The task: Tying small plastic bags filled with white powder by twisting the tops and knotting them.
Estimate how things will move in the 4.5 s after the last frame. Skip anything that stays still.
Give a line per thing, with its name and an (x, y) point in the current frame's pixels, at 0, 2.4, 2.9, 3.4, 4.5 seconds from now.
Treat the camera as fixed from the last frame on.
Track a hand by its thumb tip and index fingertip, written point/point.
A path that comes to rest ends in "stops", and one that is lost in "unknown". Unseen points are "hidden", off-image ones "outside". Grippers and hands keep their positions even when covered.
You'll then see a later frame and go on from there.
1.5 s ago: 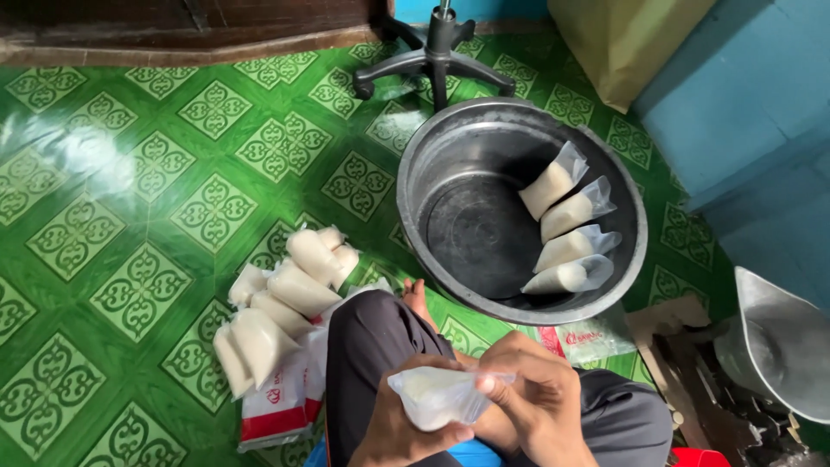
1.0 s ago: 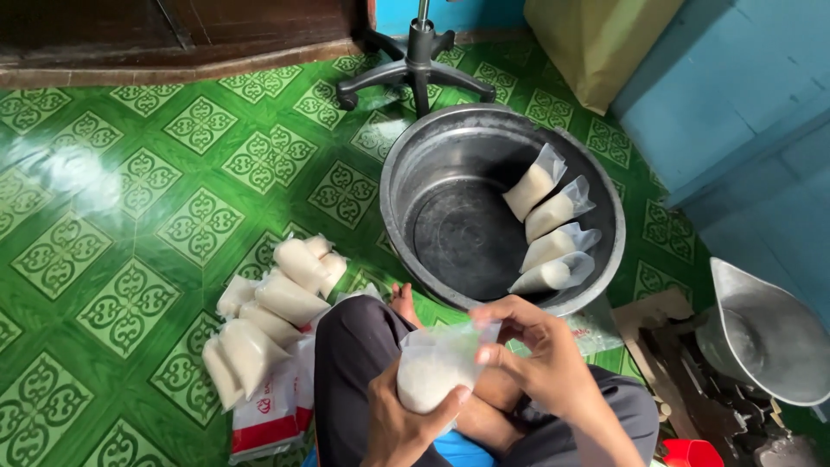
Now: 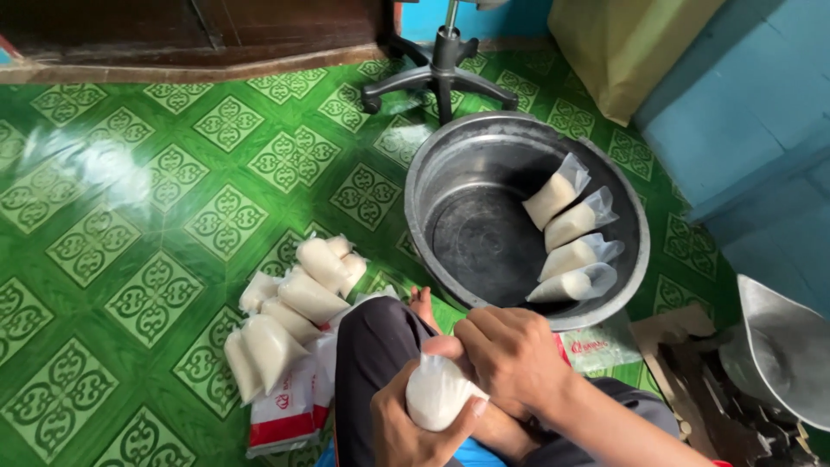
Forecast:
small plastic bag of white powder: (438, 393) (411, 335) (417, 356) (421, 370) (421, 386)
left hand: (482, 400)/(445, 374) (447, 400)/(388, 320) (440, 409)/(360, 306) (437, 408)/(432, 344) (454, 407)/(427, 352)

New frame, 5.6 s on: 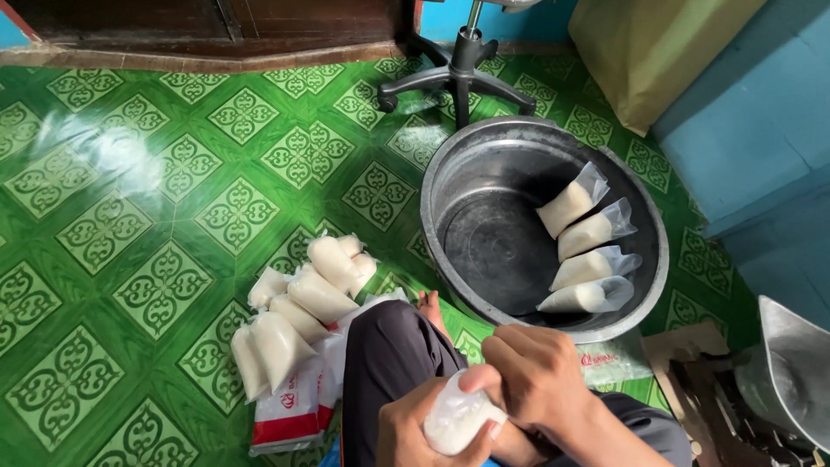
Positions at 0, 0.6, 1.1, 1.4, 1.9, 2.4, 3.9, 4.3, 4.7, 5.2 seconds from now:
small plastic bag of white powder: (458, 418) (520, 430) (445, 402) (409, 373) (399, 370) (399, 372) (406, 375) (414, 371) (415, 380) (409, 381)
left hand: (498, 418)/(469, 401) (530, 436)/(506, 436) (486, 425)/(480, 380) (409, 373)/(403, 357) (397, 352)/(394, 351) (386, 355)/(386, 353) (382, 377)/(374, 366) (384, 383)/(382, 371) (384, 382)/(389, 373) (364, 379)/(380, 381)
right hand: (473, 382)/(511, 378) (534, 400)/(583, 392) (455, 413)/(497, 401) (403, 352)/(447, 365) (406, 344)/(436, 352) (429, 363)/(425, 343) (441, 361)/(434, 361) (442, 363)/(436, 357) (420, 367)/(414, 349) (431, 364)/(424, 362)

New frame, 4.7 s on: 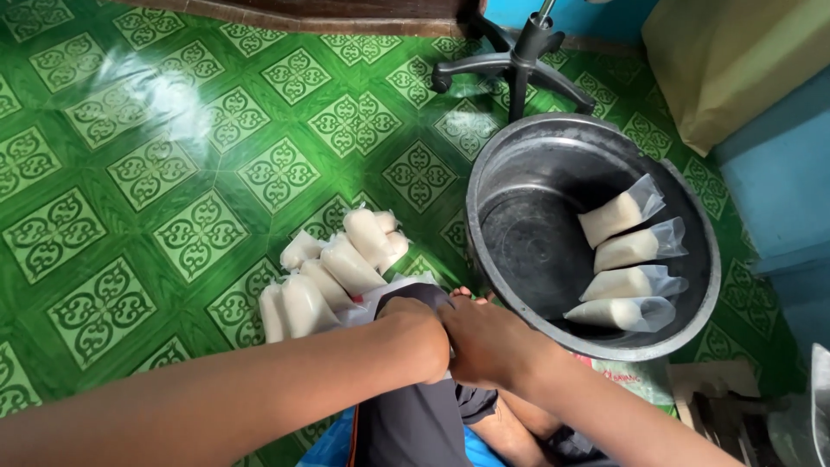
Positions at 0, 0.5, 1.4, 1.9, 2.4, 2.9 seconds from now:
left hand: (415, 365)/(418, 357) (394, 359)/(409, 364) (390, 359)/(407, 364) (401, 359)/(413, 364) stops
right hand: (454, 357)/(449, 337) (462, 355)/(454, 352) (473, 359)/(461, 352) (481, 344)/(473, 335) (480, 351)/(472, 365) (477, 343)/(474, 331)

